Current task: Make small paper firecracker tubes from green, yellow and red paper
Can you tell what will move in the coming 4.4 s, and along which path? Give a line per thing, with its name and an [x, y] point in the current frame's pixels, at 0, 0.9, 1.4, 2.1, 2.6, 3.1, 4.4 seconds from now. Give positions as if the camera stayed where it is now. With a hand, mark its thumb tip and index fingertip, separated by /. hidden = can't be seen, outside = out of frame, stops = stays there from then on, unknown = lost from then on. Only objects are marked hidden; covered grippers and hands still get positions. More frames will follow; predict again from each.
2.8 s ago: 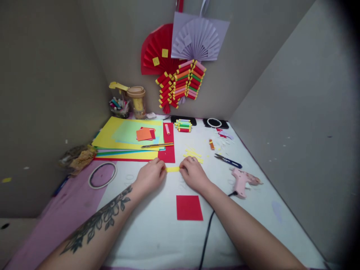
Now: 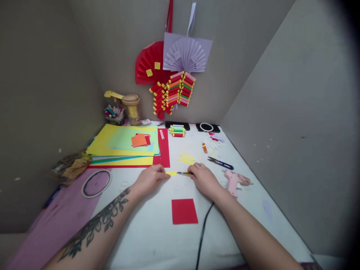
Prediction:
yellow craft knife: [190, 174] [188, 178] [188, 176] [186, 176] [185, 176] [183, 177] [167, 154]
left hand: [165, 177]/[171, 178] [169, 177]/[173, 175] [159, 175]/[164, 170] [163, 180]/[167, 179] [163, 179]/[167, 179] unknown
right hand: [192, 175]/[189, 174] [190, 179]/[185, 179] [189, 176]/[184, 176] [187, 175]/[181, 175] [186, 176]/[181, 176] [184, 178]/[179, 177] [170, 155]/[165, 155]

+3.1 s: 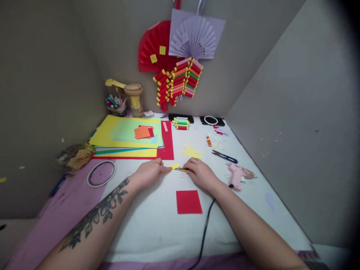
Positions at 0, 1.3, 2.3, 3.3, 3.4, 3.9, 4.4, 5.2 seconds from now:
yellow craft knife: [187, 170] [171, 146] [154, 143] stops
thin yellow paper sliver: hidden [168, 160] [186, 151] hidden hidden hidden hidden hidden
right hand: [188, 170]/[183, 170] [174, 147]/[169, 147] [186, 146]/[184, 148] [179, 168]/[177, 168] [181, 166]/[180, 169] [182, 166]/[182, 168] [183, 165]/[183, 168] [181, 166]/[178, 167]

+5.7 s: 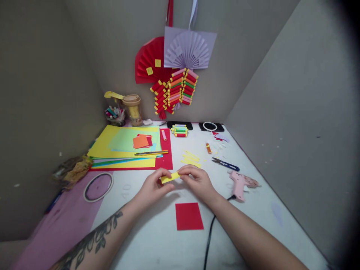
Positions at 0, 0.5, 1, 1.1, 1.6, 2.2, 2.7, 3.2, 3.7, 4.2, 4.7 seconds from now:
yellow paper strip: [170, 178] [174, 176] [175, 176] [175, 177] [175, 177] [176, 174] [180, 177] [176, 174] [187, 167] [177, 174] [177, 177]
left hand: [173, 184]/[170, 178] [169, 180]/[167, 182] [169, 179]/[165, 184] [170, 179]/[165, 185] [171, 179]/[165, 185] [168, 175]/[156, 174] [174, 178]/[161, 179] [169, 175]/[157, 177] [165, 171]/[156, 172] [170, 175]/[169, 178] [170, 178]/[169, 182]
right hand: [181, 176]/[178, 176] [179, 177]/[181, 176] [179, 176]/[181, 178] [179, 176]/[181, 178] [180, 175]/[183, 177] [187, 169]/[198, 170] [175, 176]/[177, 180] unknown

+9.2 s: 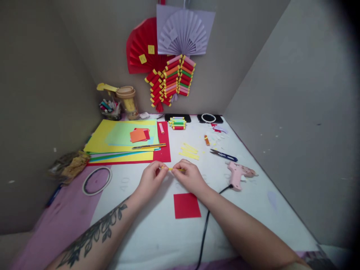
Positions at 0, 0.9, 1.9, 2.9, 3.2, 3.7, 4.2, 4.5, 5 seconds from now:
yellow paper strip: [170, 169] [172, 171] [168, 169] [164, 162] [169, 167] [162, 178] [160, 179] [162, 179] [162, 172]
yellow craft knife: [150, 146] [150, 146] [150, 146] [150, 146] [150, 146] [150, 146] [145, 147] [164, 146] [182, 169]
left hand: [166, 167]/[166, 171] [168, 170]/[168, 173] [168, 170]/[167, 173] [159, 163]/[156, 168] [164, 166]/[161, 171] [147, 160]/[146, 163] [145, 164]/[147, 166] [159, 178]/[161, 177] [157, 172]/[161, 173]
right hand: [174, 169]/[174, 173] [174, 172]/[172, 174] [178, 169]/[177, 172] [182, 162]/[183, 165] [176, 165]/[177, 167] [173, 172]/[173, 175] [150, 150]/[148, 146] [167, 150]/[165, 149] [188, 169]/[180, 167]

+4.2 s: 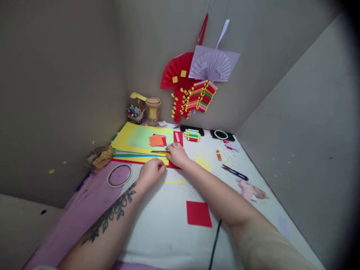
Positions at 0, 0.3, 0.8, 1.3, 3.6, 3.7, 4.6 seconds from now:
yellow craft knife: [164, 151] [181, 153] [195, 177] [196, 178] [193, 180] [193, 180] [190, 184]
left hand: [164, 166]/[164, 169] [176, 181]/[177, 181] [174, 176]/[176, 178] unknown
right hand: [168, 155]/[166, 151] [184, 157]/[182, 156] [202, 179]/[194, 175] [201, 179]/[192, 176] [197, 180]/[188, 177] [196, 181]/[188, 178] [194, 184]/[185, 181]

